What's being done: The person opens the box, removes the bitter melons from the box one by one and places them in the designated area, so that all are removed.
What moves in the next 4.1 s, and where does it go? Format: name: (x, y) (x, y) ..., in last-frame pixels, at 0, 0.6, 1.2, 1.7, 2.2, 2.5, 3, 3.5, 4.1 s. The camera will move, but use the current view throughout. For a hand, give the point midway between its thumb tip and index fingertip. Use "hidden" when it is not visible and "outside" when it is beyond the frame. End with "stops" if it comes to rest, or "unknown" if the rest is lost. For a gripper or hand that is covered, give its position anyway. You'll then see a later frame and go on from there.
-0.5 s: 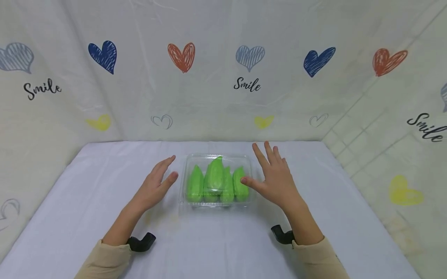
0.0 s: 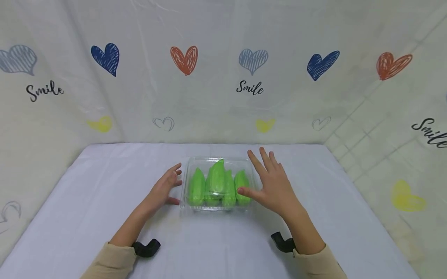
left hand: (187, 169) (186, 172) (191, 178) stops
right hand: (253, 172) (241, 181) (234, 191) (234, 195) (235, 194) (238, 195) (239, 195) (241, 192) (245, 191)

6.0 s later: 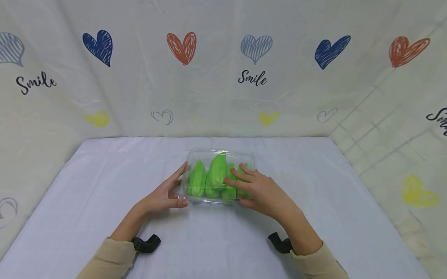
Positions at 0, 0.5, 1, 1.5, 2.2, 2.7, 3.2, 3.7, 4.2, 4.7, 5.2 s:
clear plastic clamshell box: (220, 177) (220, 176) (215, 188) (219, 182) (221, 179) (221, 176) stops
left hand: (195, 183) (194, 180) (189, 173) (189, 171) (196, 177) (195, 176) (194, 178) (194, 179) stops
right hand: (241, 191) (241, 190) (244, 191) (243, 185) (253, 168) (271, 151) (274, 142) (270, 146) (267, 148) (264, 151) (262, 153)

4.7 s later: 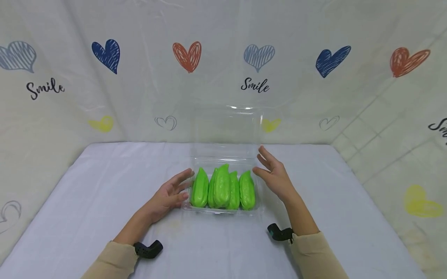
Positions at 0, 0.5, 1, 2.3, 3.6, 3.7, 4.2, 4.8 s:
right hand: (266, 157) (264, 158) (261, 160) (244, 164) (233, 174) (233, 175) (229, 179) (227, 184)

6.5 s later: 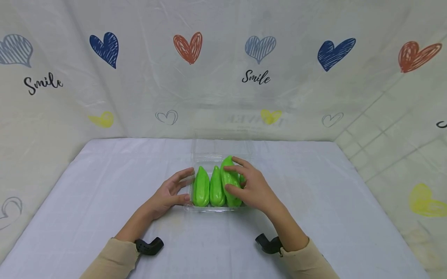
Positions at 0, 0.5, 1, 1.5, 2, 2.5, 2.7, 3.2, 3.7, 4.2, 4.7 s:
green bitter melon: (230, 177) (232, 176) (236, 172) (240, 169) (244, 167) (247, 165) (249, 164) (253, 163) (255, 162) (257, 161) (261, 160)
right hand: (233, 179) (235, 177) (240, 173) (244, 170) (249, 167) (252, 165) (253, 164) (258, 162) (261, 161) (264, 159) (267, 158)

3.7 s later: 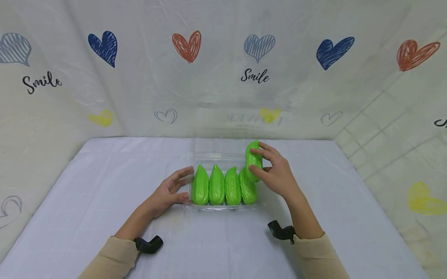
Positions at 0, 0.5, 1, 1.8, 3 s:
green bitter melon: (254, 161) (256, 160) (260, 159) (264, 158) (267, 154)
right hand: (260, 159) (263, 158) (266, 157) (271, 155) (273, 151)

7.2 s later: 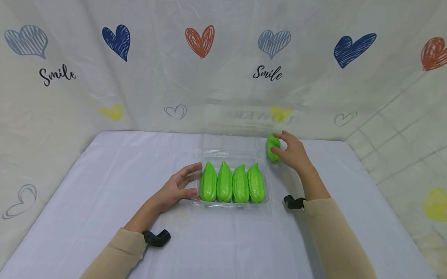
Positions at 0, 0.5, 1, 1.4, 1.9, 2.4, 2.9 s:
right hand: (283, 141) (279, 141) (265, 149) (250, 163) (246, 171) (250, 176) (253, 171)

